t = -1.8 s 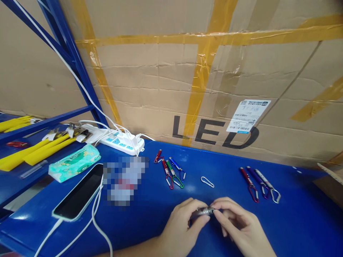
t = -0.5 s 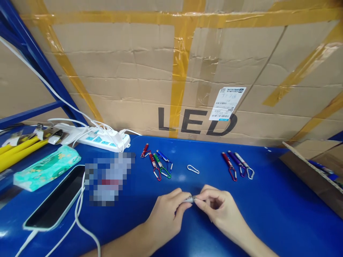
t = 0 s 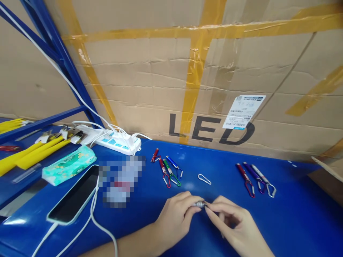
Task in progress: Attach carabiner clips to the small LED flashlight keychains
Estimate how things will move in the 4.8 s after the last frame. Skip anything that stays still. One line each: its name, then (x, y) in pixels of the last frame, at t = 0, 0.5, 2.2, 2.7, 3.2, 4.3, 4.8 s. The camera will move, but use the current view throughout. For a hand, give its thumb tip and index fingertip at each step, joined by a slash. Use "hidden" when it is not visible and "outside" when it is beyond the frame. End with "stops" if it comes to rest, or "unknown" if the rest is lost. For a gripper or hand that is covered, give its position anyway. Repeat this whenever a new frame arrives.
silver LED flashlight keychain: (198, 204) (193, 199) (196, 202) (196, 203) (191, 197) (191, 202) (192, 204)
left hand: (197, 205)/(206, 204) (191, 200)/(202, 195) (195, 204)/(203, 203) (194, 206)/(204, 206) (192, 198)/(199, 197) (192, 203)/(197, 211) (190, 205)/(195, 213)
right hand: (205, 211)/(202, 212) (202, 215)/(195, 199) unknown

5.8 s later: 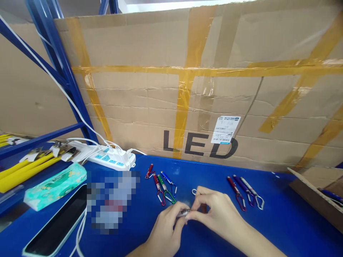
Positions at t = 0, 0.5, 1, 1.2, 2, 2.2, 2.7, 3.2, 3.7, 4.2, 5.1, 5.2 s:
silver LED flashlight keychain: (183, 213) (182, 210) (185, 216) (185, 216) (187, 225) (187, 224) (181, 209) (185, 216) (187, 224) (186, 220) (180, 211) (180, 209)
left hand: (185, 214)/(189, 218) (183, 211)/(188, 214) (184, 217)/(187, 228) (186, 218)/(190, 226) (186, 226)/(182, 232) (186, 225)/(183, 232) (184, 211)/(186, 210) (188, 218)/(187, 222) (188, 226)/(186, 229) (188, 223)/(188, 224) (184, 213)/(188, 209) (184, 210)/(188, 206)
right hand: (186, 213)/(193, 215) (192, 208)/(188, 208) (193, 210)/(194, 216) (193, 207)/(193, 215) (191, 222)/(193, 224) (191, 222)/(195, 226) (186, 208)/(188, 208) (190, 211)/(192, 215) (191, 220)/(195, 224) (190, 218)/(194, 220) (186, 211)/(191, 209) (188, 212)/(187, 205)

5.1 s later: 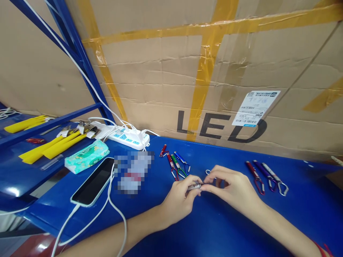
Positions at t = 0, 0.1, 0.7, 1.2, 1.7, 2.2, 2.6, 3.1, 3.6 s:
silver LED flashlight keychain: (194, 186) (195, 185) (200, 193) (200, 195) (197, 186) (199, 188) (200, 194) (198, 192) (196, 187)
left hand: (199, 188)/(203, 186) (198, 186)/(203, 183) (198, 193)/(203, 197) (201, 194)/(202, 198) (195, 186)/(202, 188) (197, 189)/(204, 190) (199, 194)/(207, 190) (199, 194)/(209, 187) (201, 190)/(203, 180)
right hand: (202, 187)/(206, 186) (203, 188)/(202, 182) (202, 191)/(206, 194) (203, 198)/(207, 200) (201, 188)/(203, 184) (204, 189)/(205, 188) (203, 190)/(206, 193) (202, 191)/(204, 194) (205, 185)/(206, 187)

